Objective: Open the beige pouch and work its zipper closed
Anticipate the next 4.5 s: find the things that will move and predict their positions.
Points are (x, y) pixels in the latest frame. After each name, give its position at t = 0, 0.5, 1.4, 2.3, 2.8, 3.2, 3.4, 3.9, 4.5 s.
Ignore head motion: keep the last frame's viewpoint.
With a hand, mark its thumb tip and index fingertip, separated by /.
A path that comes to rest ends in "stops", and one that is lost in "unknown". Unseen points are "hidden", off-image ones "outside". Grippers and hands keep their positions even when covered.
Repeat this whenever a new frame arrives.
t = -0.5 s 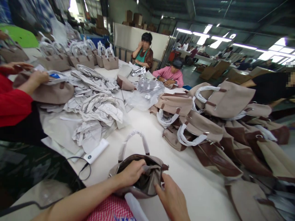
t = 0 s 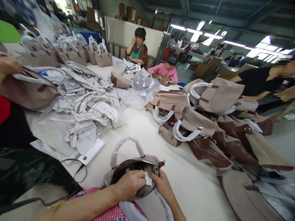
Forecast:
beige handbag with wrapped handles: (136, 175) (142, 173) (154, 163) (152, 163) (150, 166) (150, 167) (150, 169) (149, 171) (149, 173)
left hand: (142, 185)/(144, 189) (141, 171)/(145, 175) unknown
right hand: (149, 172)/(150, 174) (153, 168)/(152, 169) (166, 159)/(161, 158) (164, 164)/(157, 159) (161, 163)/(157, 160) (159, 163)/(154, 160) (159, 164)/(154, 161) (156, 164)/(153, 161) (156, 166)/(156, 163)

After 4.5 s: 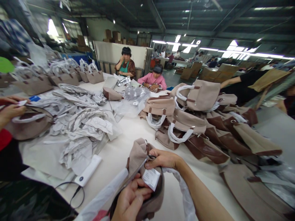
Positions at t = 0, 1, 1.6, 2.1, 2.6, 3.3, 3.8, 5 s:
left hand: (142, 193)/(146, 183) (143, 192)/(146, 182) (141, 193)/(143, 179) (141, 192)/(143, 179) (142, 195)/(148, 188) (146, 198)/(147, 193) (142, 200)/(153, 186) (144, 206)/(157, 189)

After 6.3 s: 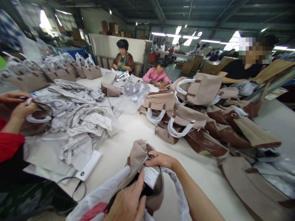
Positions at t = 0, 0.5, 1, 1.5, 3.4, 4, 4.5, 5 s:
beige handbag with wrapped handles: (140, 178) (141, 179) (142, 179) (142, 179) (129, 179) (127, 182) (135, 164) (129, 165)
left hand: (140, 197)/(146, 170) (142, 202)/(156, 184) (146, 204)/(158, 192) (143, 197)/(153, 181) (128, 193)/(139, 181) (126, 192)/(139, 184) (127, 184)/(141, 163) (124, 187)/(136, 164)
right hand: (146, 166)/(146, 168) (147, 167)/(146, 167) (147, 167)/(146, 167) (148, 170)/(145, 172) (138, 164)/(134, 162) (137, 163)/(134, 162) unknown

